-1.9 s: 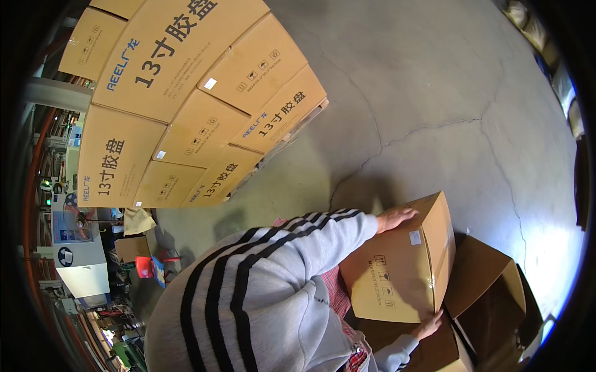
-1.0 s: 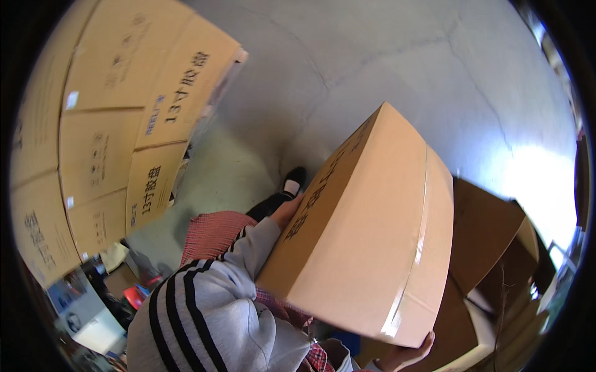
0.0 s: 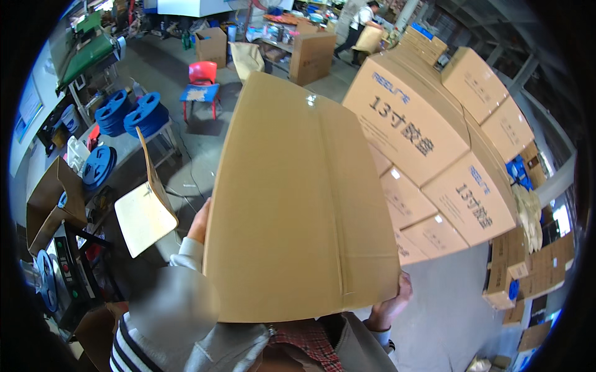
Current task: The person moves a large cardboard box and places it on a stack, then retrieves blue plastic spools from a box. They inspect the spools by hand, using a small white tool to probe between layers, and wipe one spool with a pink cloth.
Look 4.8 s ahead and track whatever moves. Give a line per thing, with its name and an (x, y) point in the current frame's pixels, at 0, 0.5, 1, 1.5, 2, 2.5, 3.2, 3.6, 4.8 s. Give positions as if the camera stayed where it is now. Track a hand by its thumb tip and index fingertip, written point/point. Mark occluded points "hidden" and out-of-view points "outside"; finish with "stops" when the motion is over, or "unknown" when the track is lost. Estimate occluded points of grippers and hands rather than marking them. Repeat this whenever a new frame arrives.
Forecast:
large sealed cardboard box: (298, 200) (256, 96) (264, 44) (306, 35) (334, 5) (366, 12) (355, 10) (380, 15) (397, 32)
right hand: (401, 275)/(393, 271) (344, 117)/(337, 117) (321, 63)/(318, 63) (337, 52)/(336, 52) outside/(334, 5) outside unknown

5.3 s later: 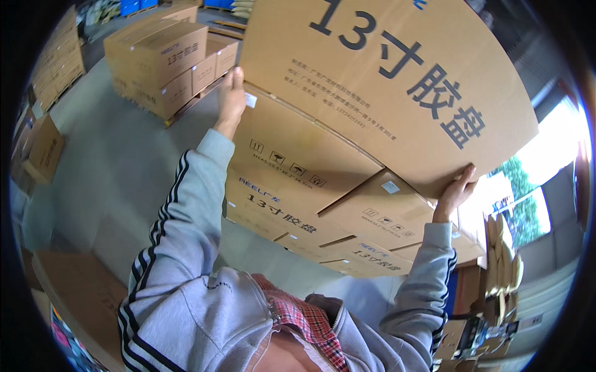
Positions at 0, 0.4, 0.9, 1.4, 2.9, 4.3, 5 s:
large sealed cardboard box: (386, 79) (377, 56) (360, 27) (375, 29) outside (340, 16) (349, 42)
left hand: (237, 68)/(243, 70) (234, 74)/(244, 70) (259, 89)/(253, 69) (260, 103)/(256, 76) (294, 48)/(299, 41) (295, 37)/(300, 39) (288, 43)/(295, 46)
right hand: (471, 167)/(468, 166) (454, 191)/(459, 191) (478, 203)/(472, 191) (477, 209)/(473, 205) (310, 160)/(343, 166) (243, 86)/(262, 91) (455, 216)/(455, 216)

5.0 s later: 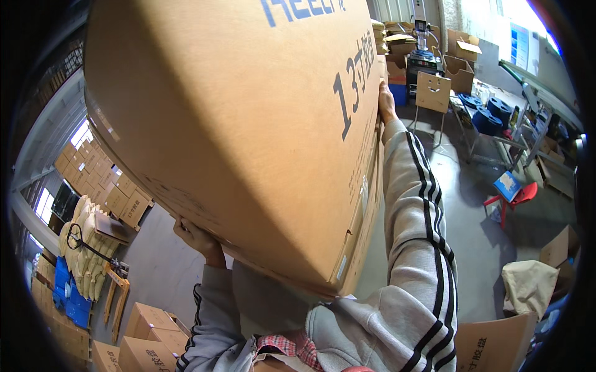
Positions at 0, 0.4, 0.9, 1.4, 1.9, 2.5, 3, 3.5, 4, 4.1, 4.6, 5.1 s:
large sealed cardboard box: (233, 130) (222, 138) (231, 132) (177, 191) stops
left hand: (183, 221)/(183, 214) (187, 222)/(187, 218) (207, 211)/(204, 208) (190, 229)/(186, 218) (174, 239)/(176, 236) (140, 204)/(144, 201) (138, 165)/(147, 155) (150, 172)/(158, 163) (143, 183)/(148, 167) stops
right hand: (382, 80)/(375, 81) (383, 81)/(379, 81) (415, 116)/(412, 112) (275, 230)/(282, 227) (250, 265)/(257, 268) (223, 241)/(227, 244) (166, 210)/(172, 214) (173, 198)/(182, 201) (174, 200)/(194, 196) (169, 198)/(187, 189) (168, 199)/(183, 202) (185, 195)/(197, 201)

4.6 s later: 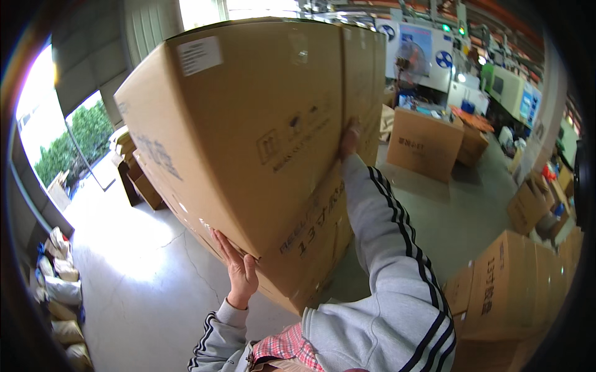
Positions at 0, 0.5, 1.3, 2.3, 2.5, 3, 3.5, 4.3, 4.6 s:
right hand: (352, 120)/(353, 117) (341, 124)/(347, 121) (370, 297)/(370, 299) (436, 254)/(435, 257) (443, 256)/(443, 258) (445, 206)/(445, 208) (423, 186)/(423, 188) (400, 148)/(402, 149) (367, 130)/(368, 131)

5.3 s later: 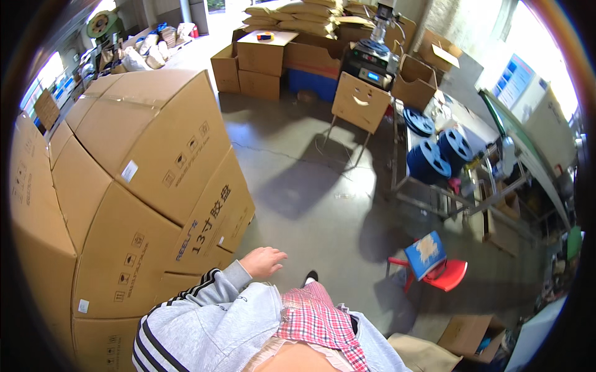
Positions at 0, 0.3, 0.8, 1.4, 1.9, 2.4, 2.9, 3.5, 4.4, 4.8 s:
open empty cardboard box: (225, 70) (225, 70) (225, 70) (225, 70) (225, 70) (225, 70) (225, 70) (228, 71) (211, 89) (242, 91)
left hand: (280, 268)/(285, 259) (291, 208)/(293, 199) (263, 134)/(261, 129) (247, 89)/(243, 89) (211, 84)/(208, 84) (192, 74)/(190, 75) (178, 69)/(177, 71) (178, 57)/(180, 57) (192, 59)/(195, 60) (214, 59)/(217, 60)
right hand: (352, 321)/(351, 322) (366, 238)/(366, 239) (338, 185)/(339, 188) (288, 95)/(289, 98) (271, 88)/(273, 90) (248, 80)/(251, 81) (225, 61)/(225, 71) (216, 77)/(219, 80) (184, 92)/(185, 95) (214, 88)/(215, 91)

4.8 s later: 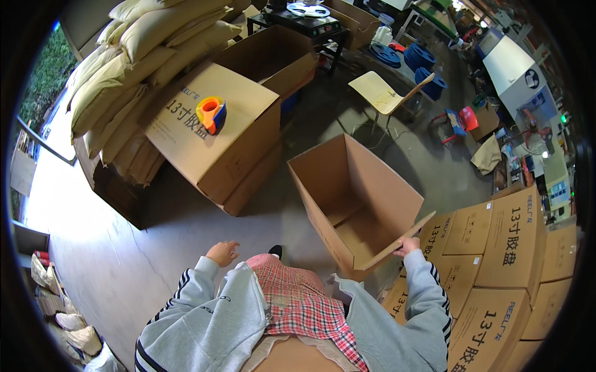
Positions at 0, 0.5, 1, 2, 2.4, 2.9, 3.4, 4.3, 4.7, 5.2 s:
open empty cardboard box: (356, 205) (333, 153) (274, 153) stops
light wooden chair: (386, 97) (386, 97) (386, 97) (393, 91) (394, 91) (393, 82) (379, 73) hidden hidden hidden
blue plastic spool: (386, 55) (386, 55) (386, 55) (386, 55) (386, 55) (386, 55) (386, 55) (384, 57) (385, 47) (388, 41)
left hand: (237, 256)/(236, 247) (290, 224)/(287, 216) (365, 193)/(362, 188) (393, 114)/(387, 112) (369, 88)/(364, 89) (336, 66)/(332, 66) (325, 66)/(320, 66) (345, 68)/(341, 67) (355, 57)/(352, 57) (365, 52)/(364, 52)
right hand: (399, 240)/(399, 240) (380, 190)/(382, 190) (416, 195)/(414, 197) (417, 85)/(414, 89) (425, 93)/(422, 92) (423, 82)/(429, 74) (377, 63)/(383, 58) (376, 65)/(379, 61) (388, 49)/(389, 49) (395, 44)/(395, 42)

